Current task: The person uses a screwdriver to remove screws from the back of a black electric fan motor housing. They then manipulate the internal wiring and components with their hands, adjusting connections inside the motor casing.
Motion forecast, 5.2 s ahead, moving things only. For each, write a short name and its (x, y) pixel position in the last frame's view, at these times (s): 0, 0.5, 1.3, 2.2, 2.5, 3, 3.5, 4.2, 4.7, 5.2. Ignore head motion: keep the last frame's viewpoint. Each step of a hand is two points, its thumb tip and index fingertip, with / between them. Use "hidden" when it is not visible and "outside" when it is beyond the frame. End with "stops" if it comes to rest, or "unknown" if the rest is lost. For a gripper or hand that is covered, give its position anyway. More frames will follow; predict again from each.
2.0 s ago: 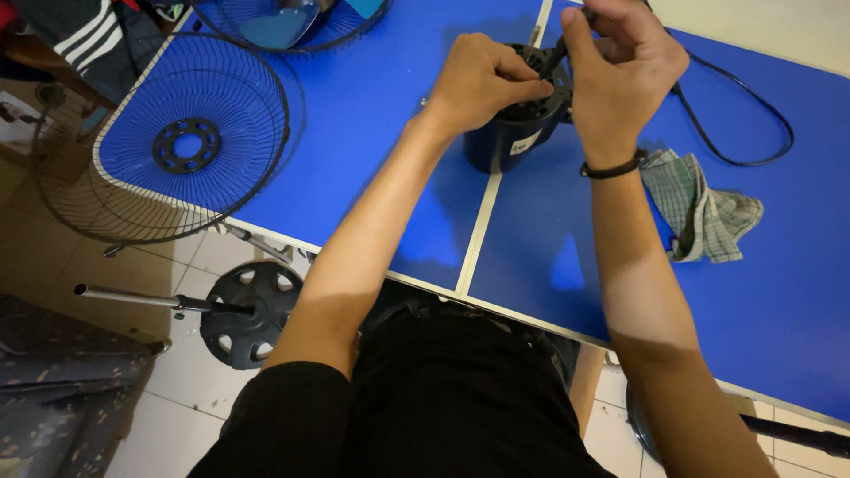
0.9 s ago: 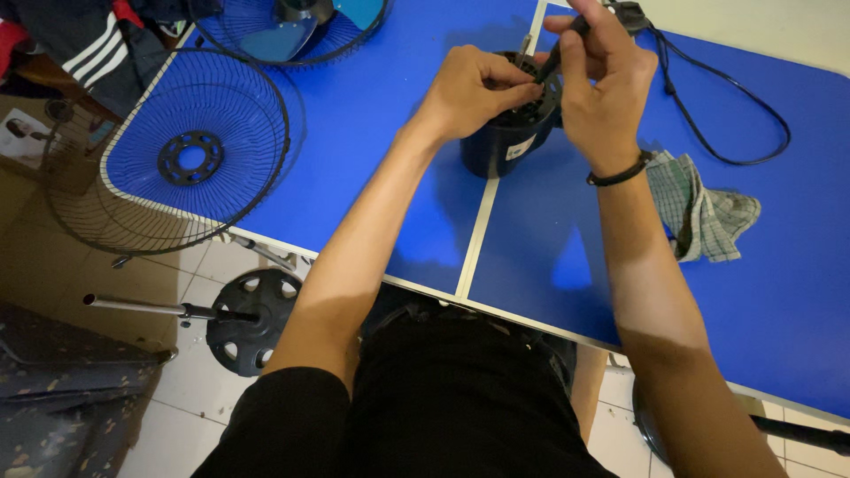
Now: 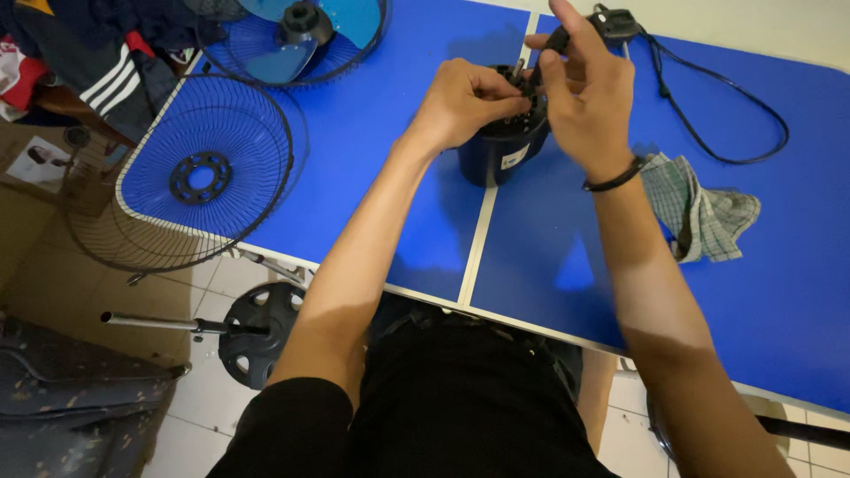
black-handled screwdriver: (552, 48) (549, 52) (545, 55) (548, 58) (545, 48) (583, 43) (570, 44) (559, 46) (552, 49) (550, 45)
left hand: (523, 106)/(516, 103) (526, 108)/(514, 102) (522, 109)/(515, 97) (526, 105)/(519, 100) (528, 104)/(510, 106) (504, 64)/(497, 66) (524, 75)/(517, 66) (522, 71)/(514, 66) (522, 73)/(516, 64) (526, 71)/(520, 61)
right hand: (551, 55)/(557, 8) (553, 57)/(560, 17) (547, 47)/(561, 34) (549, 45)/(558, 22) (535, 52)/(560, 25) (590, 22)/(618, 0) (561, 37)/(589, 9) (546, 42)/(575, 24) (568, 23)/(565, 18) (559, 10)/(569, 2)

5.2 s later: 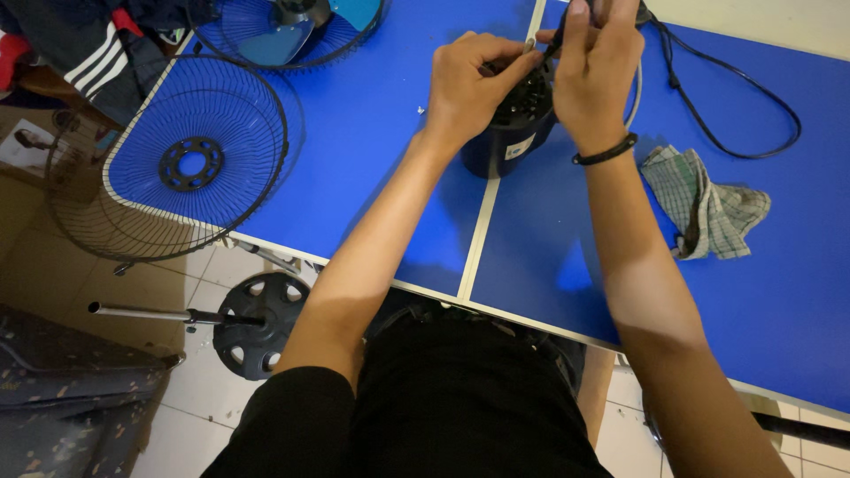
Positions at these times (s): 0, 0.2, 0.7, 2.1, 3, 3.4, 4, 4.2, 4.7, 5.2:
black fan motor housing: (509, 121) (511, 120) (507, 120) (519, 105) (497, 104) (490, 91) (490, 46) (483, 53) (471, 57) (452, 55)
black-handled screwdriver: (562, 31) (569, 16) (562, 16) (611, 20) hidden hidden hidden hidden hidden hidden
left hand: (536, 58)/(530, 47) (534, 69)/(527, 57) (531, 60)/(530, 47) (531, 139)/(511, 30) (499, 124)/(511, 32) (487, 117)/(502, 16) (467, 70)/(433, 8) (407, 25)/(441, 27) (448, 24)/(459, 26) (420, 57)/(423, 18)
right hand: outside (549, 26)/outside (554, 30)/outside (619, 26)/(612, 35) (539, 155)/(534, 131) (522, 149)/(520, 116) (497, 108)/(546, 49) (506, 103)/(538, 39) (494, 106)/(504, 24) (476, 108)/(499, 20)

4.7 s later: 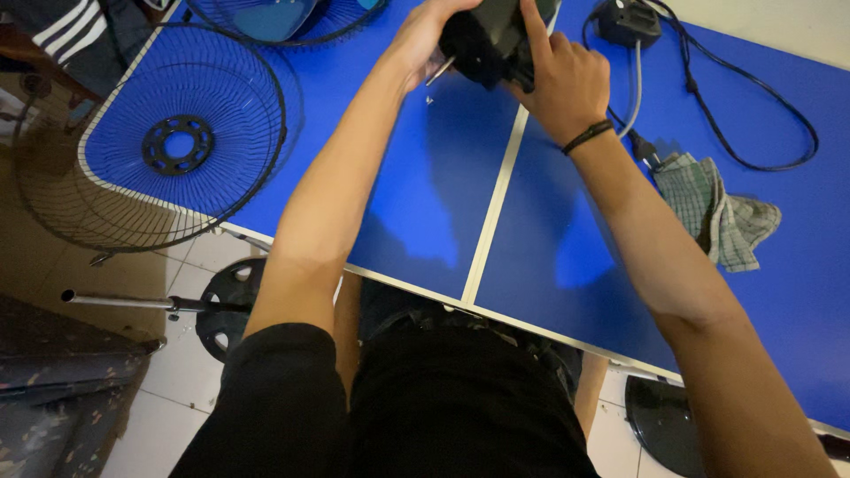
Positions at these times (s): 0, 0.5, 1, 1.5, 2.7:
black fan motor housing: (491, 36) (472, 33) (453, 42) (454, 41) (480, 26)
left hand: outside/(480, 3) (438, 33)/outside (407, 4)/outside outside (396, 22)/(412, 9)
right hand: (511, 90)/(530, 1) (493, 90)/outside (488, 84)/(490, 10) (493, 89)/(503, 6) (480, 81)/outside

